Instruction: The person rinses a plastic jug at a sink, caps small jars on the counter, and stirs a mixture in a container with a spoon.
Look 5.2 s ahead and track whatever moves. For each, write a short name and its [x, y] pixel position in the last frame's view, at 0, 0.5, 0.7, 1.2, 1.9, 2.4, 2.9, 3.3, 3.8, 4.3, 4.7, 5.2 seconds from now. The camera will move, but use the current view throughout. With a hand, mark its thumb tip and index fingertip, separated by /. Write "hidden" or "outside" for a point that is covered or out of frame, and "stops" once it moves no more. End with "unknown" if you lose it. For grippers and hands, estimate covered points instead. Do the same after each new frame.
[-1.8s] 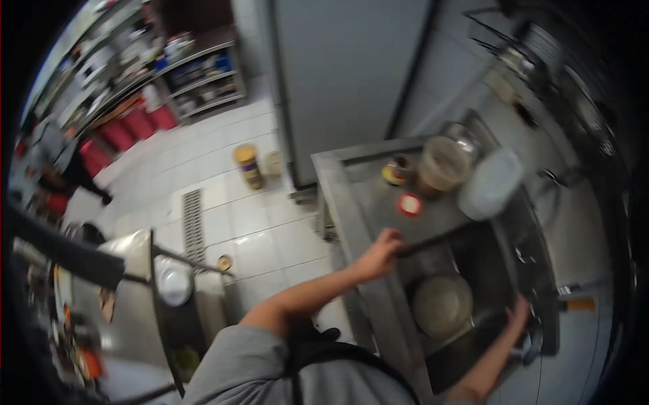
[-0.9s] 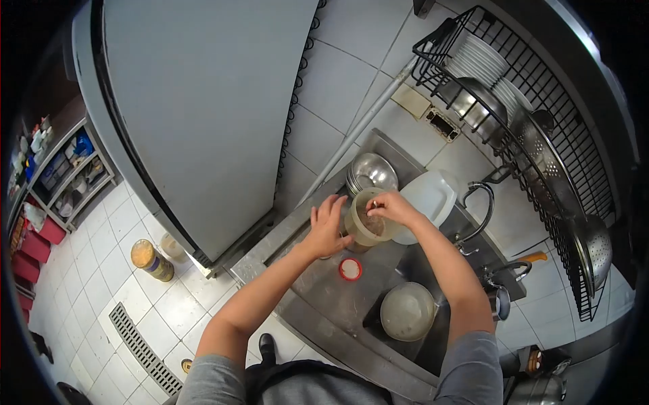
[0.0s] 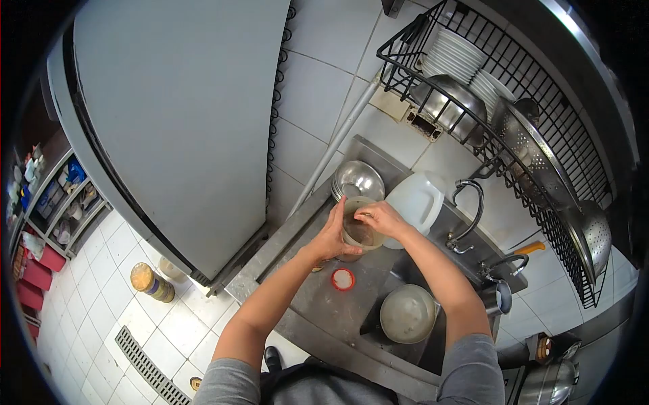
translucent plastic container of brown mixture: [360, 227] [369, 228] [361, 219] [362, 222] [358, 229] [360, 229] [361, 232] [362, 238] stops
left hand: [360, 254]/[343, 196] [367, 251]/[353, 198] [364, 253]/[343, 197] [366, 252]/[346, 201] [366, 253]/[345, 201] [366, 251]/[344, 202] [368, 256]/[346, 205] [368, 264]/[344, 210] [371, 260]/[355, 203] stops
right hand: [359, 218]/[358, 216] [361, 228]/[360, 230] [358, 216]/[357, 216] [362, 224]/[361, 226] [356, 220]/[357, 225] [357, 222]/[358, 227] [359, 225]/[361, 231] [368, 224]/[369, 226] [369, 221]/[370, 223] stops

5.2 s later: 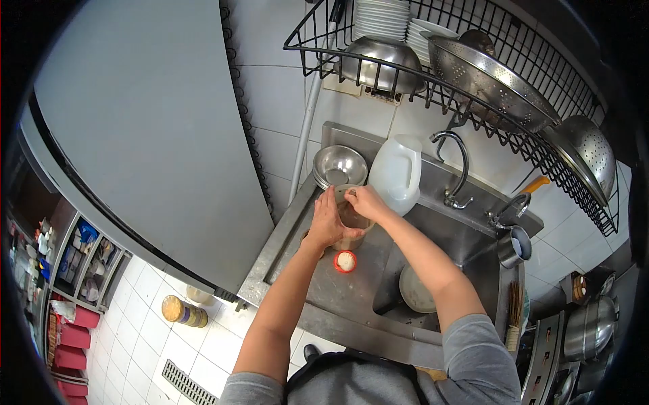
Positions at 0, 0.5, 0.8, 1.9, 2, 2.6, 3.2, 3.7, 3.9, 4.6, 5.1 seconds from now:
right hand: [347, 194]/[349, 198] [346, 197]/[348, 200] [344, 204]/[347, 206] [344, 196]/[348, 198] [350, 199]/[353, 202] [347, 204]/[350, 208] [342, 201]/[343, 201] [342, 200]/[344, 202] [348, 199]/[353, 200] [344, 204]/[348, 206] [338, 202]/[341, 208]

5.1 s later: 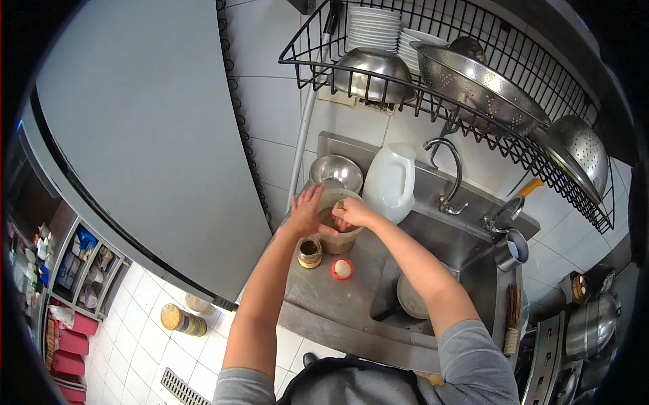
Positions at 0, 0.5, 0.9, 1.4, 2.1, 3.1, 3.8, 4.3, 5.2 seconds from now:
metal spoon: [339, 212] [341, 206] [348, 199] [339, 220] [339, 213] [343, 209] [336, 207] [343, 207] hidden
left hand: [335, 239]/[320, 186] [324, 226]/[311, 211] [324, 208]/[329, 194] [323, 209]/[320, 205] [353, 240]/[326, 190] [344, 241]/[325, 186] [344, 237]/[328, 182] [348, 235]/[329, 178] [350, 232]/[328, 179]
right hand: [334, 210]/[337, 217] [337, 205]/[342, 210] [359, 182]/[356, 189] [339, 218]/[337, 219] [339, 208]/[339, 208] [341, 212]/[342, 215] [336, 207]/[338, 207] [339, 208]/[344, 210] [338, 203]/[337, 203]

